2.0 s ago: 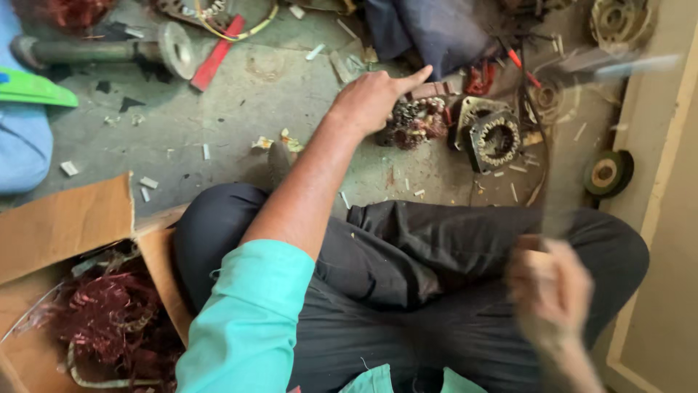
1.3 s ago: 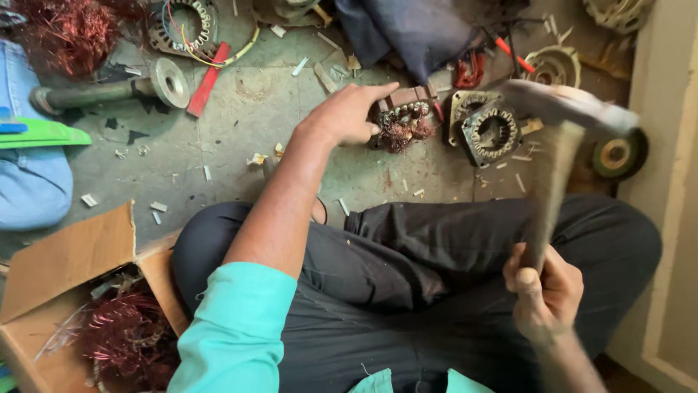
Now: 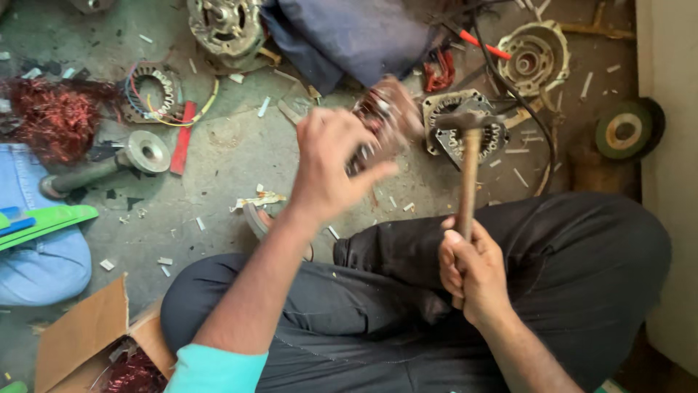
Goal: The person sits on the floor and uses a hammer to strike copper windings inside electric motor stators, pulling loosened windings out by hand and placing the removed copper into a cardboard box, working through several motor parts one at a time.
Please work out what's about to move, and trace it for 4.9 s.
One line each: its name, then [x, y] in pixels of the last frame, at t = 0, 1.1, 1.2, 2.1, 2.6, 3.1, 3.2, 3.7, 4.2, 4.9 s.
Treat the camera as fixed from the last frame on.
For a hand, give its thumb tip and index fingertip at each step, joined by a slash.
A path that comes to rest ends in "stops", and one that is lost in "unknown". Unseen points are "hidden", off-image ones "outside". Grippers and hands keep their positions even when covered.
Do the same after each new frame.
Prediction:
wooden-handled hammer: [470, 164] [439, 101] [437, 106] [421, 92] [487, 90] [510, 99] [499, 97] [473, 102] [467, 105] [440, 107]
stator with copper windings: [382, 122] [431, 192] [429, 193] [423, 186] [411, 196] [403, 197] [408, 207] [412, 217] [406, 206] [404, 191]
left hand: [395, 171]/[369, 150] [404, 227]/[388, 126] [403, 231]/[388, 125] [421, 199]/[406, 144] [418, 222]/[415, 170] [418, 238]/[392, 149] [421, 249]/[394, 152] [418, 272]/[404, 169] [413, 237]/[411, 157] [414, 191]/[435, 173]
right hand: [453, 234]/[448, 226] [477, 216]/[434, 200] [473, 220]/[431, 201] [481, 170]/[442, 167] [443, 214]/[468, 161] [433, 224]/[460, 183] [436, 222]/[464, 181] [442, 192]/[457, 159] [441, 202]/[452, 166] [412, 246]/[431, 181]

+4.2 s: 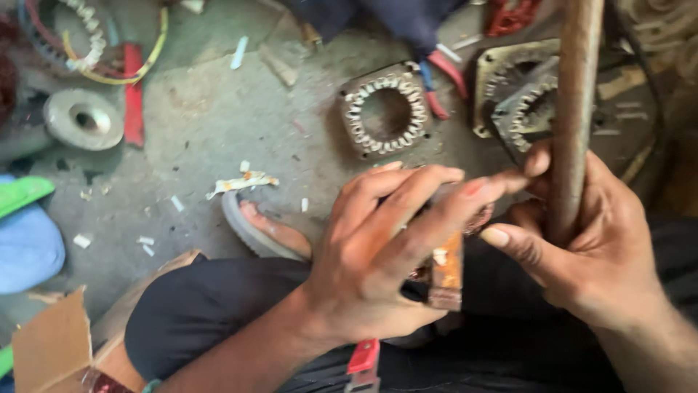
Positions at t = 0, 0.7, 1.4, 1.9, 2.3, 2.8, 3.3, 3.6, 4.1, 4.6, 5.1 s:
wooden-handled hammer: [578, 76] [527, 76] [553, 78] [584, 81] [541, 77] [540, 71] [496, 76] [472, 84] [491, 86] [465, 112] [462, 120]
stator with copper windings: [445, 242] [445, 225] [469, 234] [459, 239] [462, 233] [457, 219] [465, 237] [476, 229] [513, 214] [501, 232] [508, 239]
left hand: [449, 284]/[470, 196] [465, 245]/[519, 255] [469, 252]/[479, 200] [439, 296]/[417, 296] [439, 253]/[442, 178] [438, 260]/[410, 172] [451, 256]/[412, 167] [450, 236]/[415, 151] [454, 288]/[434, 142] [444, 238]/[496, 226] [446, 252]/[483, 231]
right hand: [497, 233]/[525, 178] [446, 292]/[487, 195] [489, 287]/[503, 208] [509, 317]/[518, 217] [524, 281]/[511, 213] [559, 235]/[509, 157] [554, 284]/[480, 144] [570, 178]/[472, 166] [622, 152]/[500, 167] [592, 159]/[490, 188] [582, 175]/[497, 175]

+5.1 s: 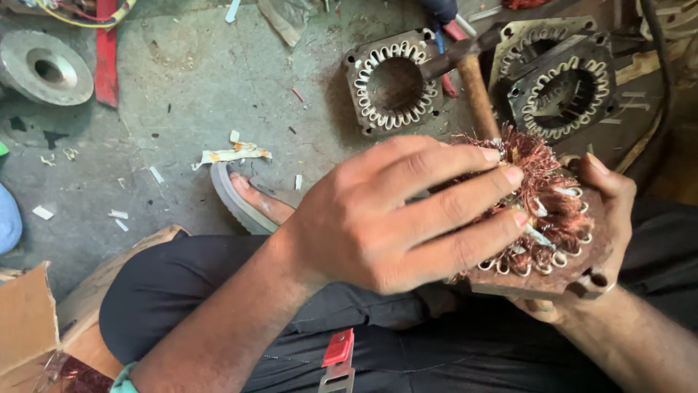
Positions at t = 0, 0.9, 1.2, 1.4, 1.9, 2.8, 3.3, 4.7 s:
wooden-handled hammer: [477, 96] [472, 88] [466, 86] [477, 77] [489, 75] [469, 78] [591, 51] [507, 149]
stator with copper windings: [526, 221] [518, 227] [496, 235] [510, 233] [515, 218] [507, 220] [360, 86] [422, 66]
left hand: [470, 231]/[515, 209] [467, 330]/[530, 178] [472, 288]/[502, 161] [490, 264]/[502, 164] [508, 286]/[527, 172] [506, 213]/[502, 183] [342, 108]/[344, 98] [370, 76]/[399, 1]
right hand: [598, 159]/[508, 156] [604, 158]/[488, 174] [578, 173]/[483, 172] [590, 168]/[499, 169] [603, 160]/[523, 159] [567, 189]/[496, 169] [455, 173]/[510, 91] [523, 246]/[508, 218]

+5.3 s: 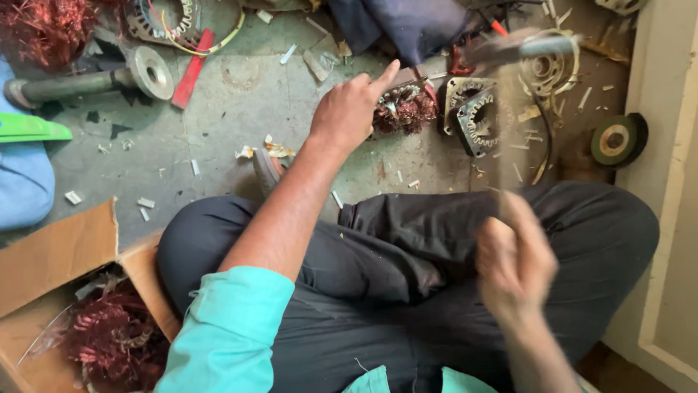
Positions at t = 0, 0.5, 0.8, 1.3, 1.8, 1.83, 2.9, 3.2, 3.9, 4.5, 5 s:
wooden-handled hammer: [509, 120] [580, 206] [432, 145] [439, 141] [453, 139] [485, 127] [627, 251] [426, 147] [637, 244] [459, 130] [419, 140]
stator with copper windings: [404, 106] [405, 105] [396, 106] [400, 107] [399, 105] [400, 103] [398, 104] [390, 96] [398, 102] [399, 99] [397, 96]
left hand: [358, 106]/[401, 60] [359, 98]/[408, 60] [361, 98]/[406, 60] [358, 96]/[407, 61] [354, 110]/[401, 58] [354, 110]/[400, 57] [353, 92]/[395, 55] [349, 88]/[385, 45] [342, 100]/[391, 54] [346, 99]/[399, 52] [347, 103]/[396, 49]
right hand: [502, 235]/[498, 208] [531, 247]/[528, 215] [438, 208]/[439, 183] [454, 209]/[455, 188] [462, 220]/[460, 201] [473, 229]/[470, 209] [545, 244]/[525, 231] [432, 214]/[427, 195] [492, 238]/[489, 213] [444, 206]/[452, 181] [442, 201]/[447, 177]

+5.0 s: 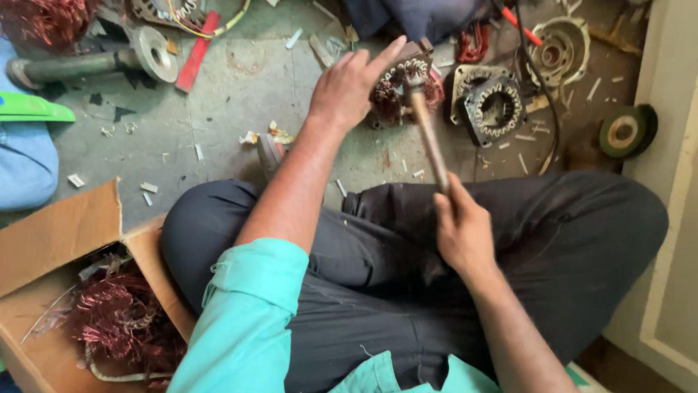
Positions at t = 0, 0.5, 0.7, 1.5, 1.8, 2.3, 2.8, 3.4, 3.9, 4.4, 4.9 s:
wooden-handled hammer: [426, 129] [437, 129] [590, 190] [517, 102] [449, 123] [449, 132] [446, 137] [457, 142] [471, 133] [463, 129] [506, 117]
stator with copper windings: [404, 85] [403, 89] [406, 90] [405, 88] [403, 90] [400, 93] [403, 96] [409, 82] [403, 103] [394, 99] [396, 109]
left hand: [353, 92]/[405, 37] [352, 90]/[406, 41] [352, 96]/[404, 41] [353, 92]/[406, 38] [355, 91]/[403, 35] [354, 88]/[406, 42] [352, 92]/[403, 40] [406, 69]/[400, 63] [404, 53]/[397, 76] [377, 53]/[375, 58] [386, 64]/[379, 81]
right hand: [447, 191]/[453, 167] [458, 190]/[458, 167] [535, 237]/[541, 205] [500, 206]/[495, 186] [472, 185]/[482, 165] [473, 192]/[473, 170] [451, 204]/[446, 191] [473, 217]/[467, 194] [480, 211]/[477, 191] [486, 207]/[482, 187] [500, 206]/[500, 183]

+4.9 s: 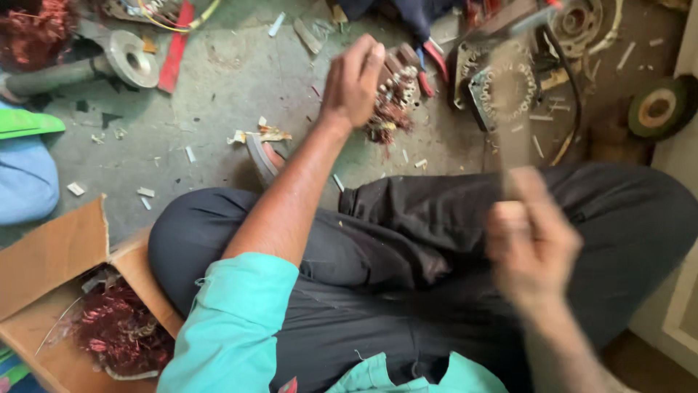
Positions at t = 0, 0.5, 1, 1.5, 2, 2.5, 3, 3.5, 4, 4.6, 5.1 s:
wooden-handled hammer: [513, 104] [478, 117] [514, 107] [513, 140] [582, 181] [633, 249] [620, 241] [560, 176] [445, 141] [462, 126] [525, 108]
left hand: [378, 44]/[374, 63] [388, 37]/[369, 74] [363, 22]/[381, 39] [375, 34]/[377, 51] [385, 37]/[382, 52] [383, 35]/[377, 54] [382, 35]/[376, 53] [381, 35]/[377, 59] [378, 33]/[378, 49] [379, 36]/[377, 60] [379, 34]/[382, 50]
right hand: [504, 205]/[505, 178] [475, 217]/[478, 182] [497, 216]/[496, 191] [505, 236]/[493, 214] [491, 212]/[489, 195] [537, 255]/[513, 236] [490, 226]/[494, 191] [465, 212]/[470, 179] [449, 204]/[447, 181] [478, 219]/[471, 195] [499, 231]/[502, 198]

